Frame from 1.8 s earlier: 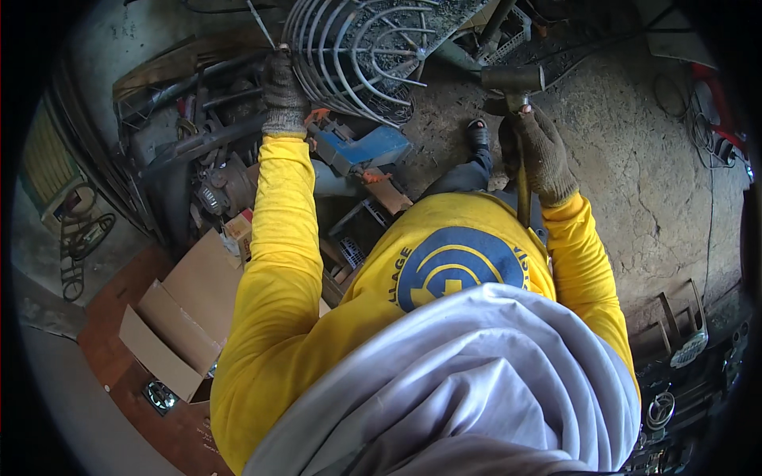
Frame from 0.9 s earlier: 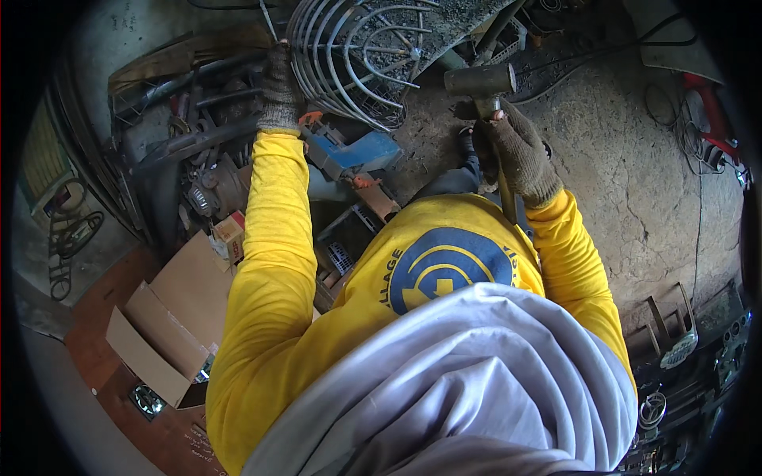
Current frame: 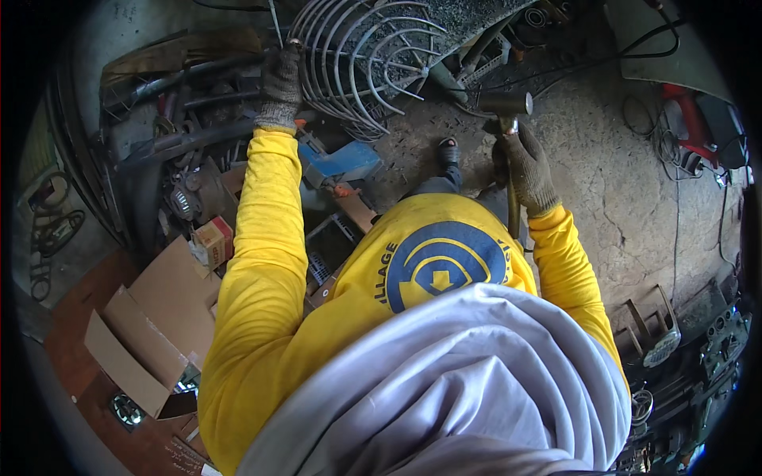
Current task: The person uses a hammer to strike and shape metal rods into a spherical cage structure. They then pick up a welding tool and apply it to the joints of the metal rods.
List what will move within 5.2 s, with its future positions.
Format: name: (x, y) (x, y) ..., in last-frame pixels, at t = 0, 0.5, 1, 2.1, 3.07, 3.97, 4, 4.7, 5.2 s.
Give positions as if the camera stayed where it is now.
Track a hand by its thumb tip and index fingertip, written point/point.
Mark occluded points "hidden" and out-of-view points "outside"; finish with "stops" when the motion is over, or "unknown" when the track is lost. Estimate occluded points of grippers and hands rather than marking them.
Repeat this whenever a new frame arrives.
curved metal rod cage: (363, 59) (379, 46) (391, 71) (379, 74) (358, 69) (375, 63) (375, 63) (366, 69) (374, 61)
steel-headed hammer: (508, 123) (560, 155) (563, 135) (552, 139) (554, 139) (551, 148) (551, 148) (549, 152) (542, 149)
left hand: (297, 48)/(286, 46) (294, 39)/(300, 35) (302, 62)/(315, 54) (309, 78)/(310, 54) (281, 102)/(278, 88) (304, 95)/(293, 83) (300, 93)/(294, 83) (307, 80)/(305, 81) (299, 76)/(308, 74)
right hand: (508, 129)/(492, 125) (554, 159)/(541, 154) (556, 145)/(546, 141) (545, 147)/(537, 148) (544, 145)/(538, 146) (541, 156)/(537, 159) (540, 157)/(536, 159) (536, 160)/(534, 161) (530, 157)/(527, 155)

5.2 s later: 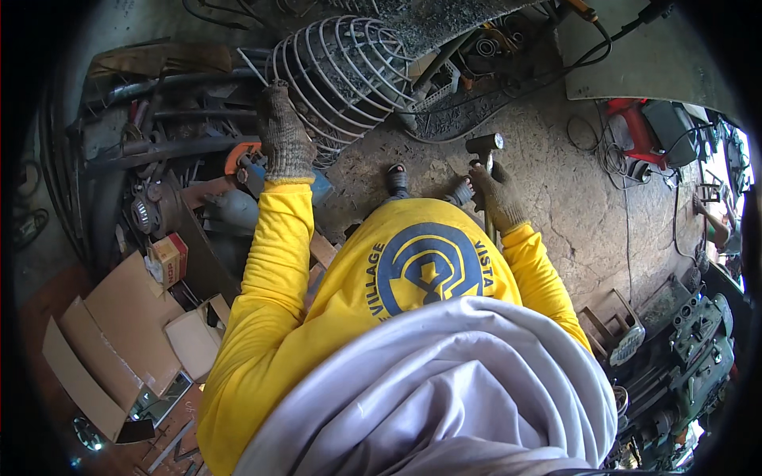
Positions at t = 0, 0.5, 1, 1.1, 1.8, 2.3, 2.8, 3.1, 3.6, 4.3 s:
curved metal rod cage: (341, 79) (340, 78) (336, 75) (337, 72) (331, 77) (331, 78) (329, 79) (320, 83) (324, 81) (325, 78)
steel-headed hammer: (487, 158) (446, 145) (410, 126) (415, 128) (397, 185) (401, 170) (399, 179) (404, 148) (391, 159) (401, 128)
left hand: (275, 86)/(280, 87) (277, 83)/(277, 85) (270, 80)/(270, 86) (272, 78)/(272, 86) (268, 80)/(267, 89) (270, 78)/(260, 90) (266, 79)/(253, 92) (252, 87)/(243, 98) (258, 86)/(248, 94) (258, 84)/(251, 95)
right hand: (476, 166)/(473, 166) (443, 168)/(448, 129) (413, 155)/(417, 129) (417, 153)/(423, 131) (407, 179)/(408, 150) (410, 181)/(411, 154) (404, 195)/(407, 164) (407, 162)/(420, 148) (394, 177)/(399, 150) (406, 150)/(411, 125)

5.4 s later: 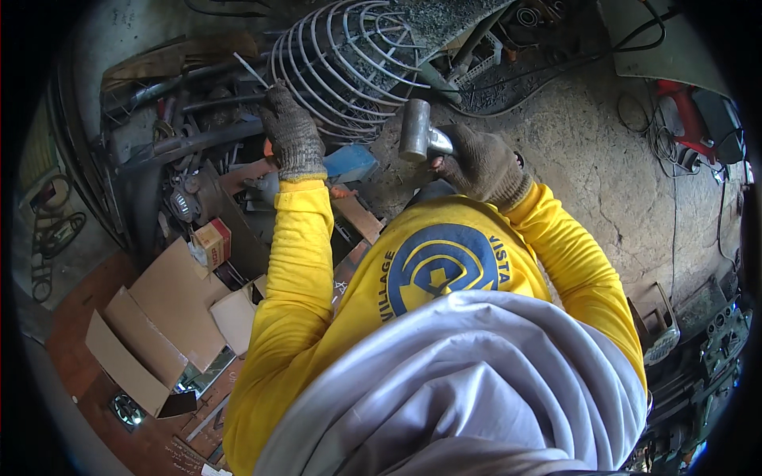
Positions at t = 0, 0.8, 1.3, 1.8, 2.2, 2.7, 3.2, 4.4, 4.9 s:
steel-headed hammer: (433, 138) (458, 138) (423, 135) (424, 146) (409, 148) (439, 156) (431, 130) (419, 137) (416, 137)
left hand: (274, 83)/(276, 91) (276, 77)/(282, 82) (273, 73)/(284, 79) (277, 71)/(284, 75) (274, 74)/(280, 77) (279, 69)/(292, 72) (284, 65)/(291, 70) (302, 49)/(275, 74) (304, 48)/(276, 72)
right hand: (433, 164)/(438, 134) (455, 163)/(461, 128) (427, 159)/(435, 132) (427, 166)/(433, 137) (424, 158)/(428, 132) (445, 176)/(449, 159) (437, 155)/(442, 129) (425, 159)/(433, 136) (418, 155)/(429, 130)

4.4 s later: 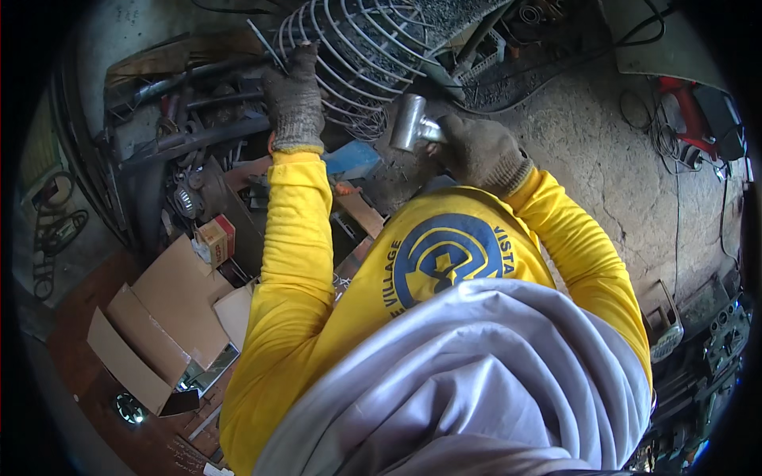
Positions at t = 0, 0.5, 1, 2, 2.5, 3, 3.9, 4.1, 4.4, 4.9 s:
curved metal rod cage: (354, 51) (353, 51) (353, 51) (355, 52) (358, 43) (360, 47) (354, 77) (355, 72) (356, 71) (348, 62)
steel-headed hammer: (426, 130) (423, 129) (427, 137) (412, 137) (426, 113) (511, 157) (500, 156) (493, 150) (460, 129) (431, 121)
left hand: (308, 43)/(280, 68) (311, 42)/(282, 66) (311, 44)/(283, 68) (309, 40)/(302, 71) (317, 46)/(299, 71) (323, 61)/(317, 65) (306, 76)/(301, 88) (307, 65)/(307, 78) (315, 66)/(307, 82) (309, 56)/(295, 78)
right hand: (432, 150)/(440, 129) (425, 147)/(436, 123) (432, 157)/(438, 134) (419, 160)/(419, 129) (430, 135)/(443, 117) (505, 173)/(512, 156) (494, 171)/(502, 156) (487, 169)/(494, 150) (454, 154)/(460, 122) (426, 150)/(441, 126)

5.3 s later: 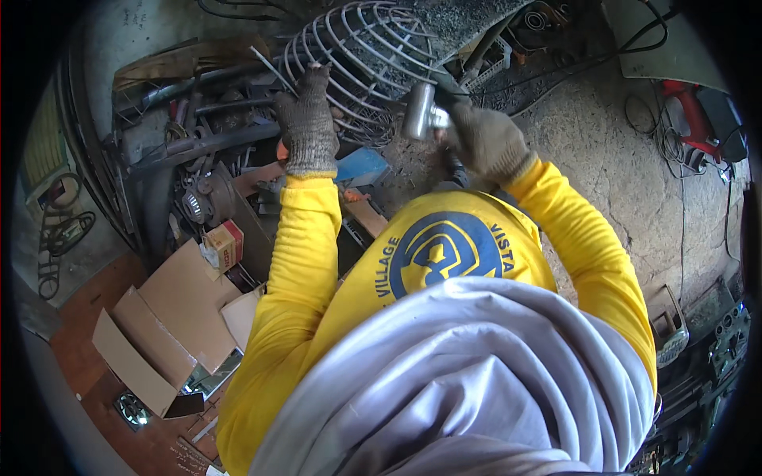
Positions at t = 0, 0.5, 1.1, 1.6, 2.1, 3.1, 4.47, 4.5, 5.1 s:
curved metal rod cage: (361, 67) (362, 68) (361, 74) (370, 65) (359, 55) (355, 87) (358, 79) (357, 80) (370, 81)
steel-headed hammer: (436, 118) (430, 135) (525, 166) (530, 151) (533, 161) (528, 151) (438, 108) (440, 108) (484, 151)
left hand: (321, 63)/(306, 84) (323, 62)/(308, 80) (316, 65)/(307, 80) (324, 65)/(312, 74) (257, 100)/(268, 93) (298, 83)/(305, 96) (302, 89)/(290, 93) (301, 92)/(290, 96) (324, 108)/(299, 93)
right hand: (429, 141)/(448, 121) (433, 152)/(446, 133) (522, 177)/(526, 165) (529, 165)/(534, 159) (529, 173)/(535, 169) (521, 169)/(529, 157) (442, 130)/(445, 97) (444, 131)/(448, 99) (480, 168)/(484, 143)

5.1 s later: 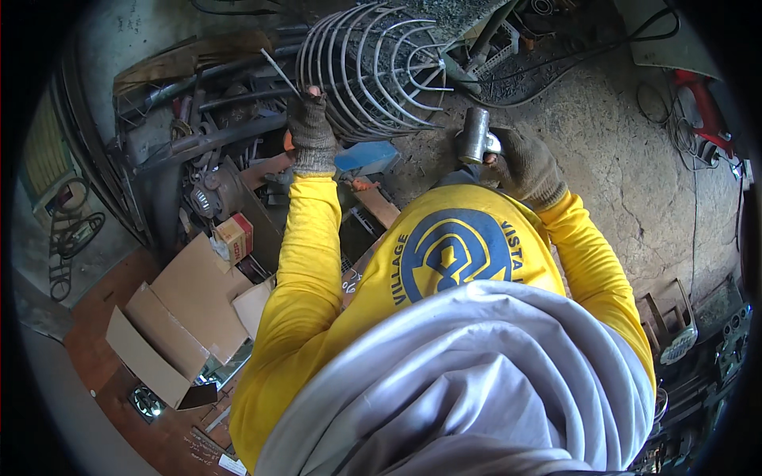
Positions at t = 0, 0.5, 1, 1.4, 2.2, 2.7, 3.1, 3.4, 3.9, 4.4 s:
curved metal rod cage: (370, 71) (370, 67) (369, 66) (371, 64) (373, 61) (373, 54) (374, 53) (373, 52) (375, 54) (380, 47)
steel-headed hammer: (488, 142) (491, 144) (490, 142) (489, 140) (496, 144) (503, 138) (473, 123) (458, 110) (473, 126) (461, 94)
left hand: (325, 101)/(299, 87) (328, 101)/(304, 80) (304, 85)/(315, 77) (310, 83)/(315, 71) (302, 73)/(318, 66) (317, 59)/(306, 69) (319, 53)/(308, 67) (314, 55)/(307, 66) (322, 53)/(307, 67) (323, 54)/(316, 69)
right hand: (484, 160)/(488, 133) (488, 162)/(492, 135) (488, 158)/(490, 131) (487, 157)/(492, 134) (492, 160)/(499, 145) (497, 155)/(504, 139) (474, 143)/(474, 111) (461, 130)/(466, 101) (474, 137)/(471, 112) (468, 98)/(455, 96)

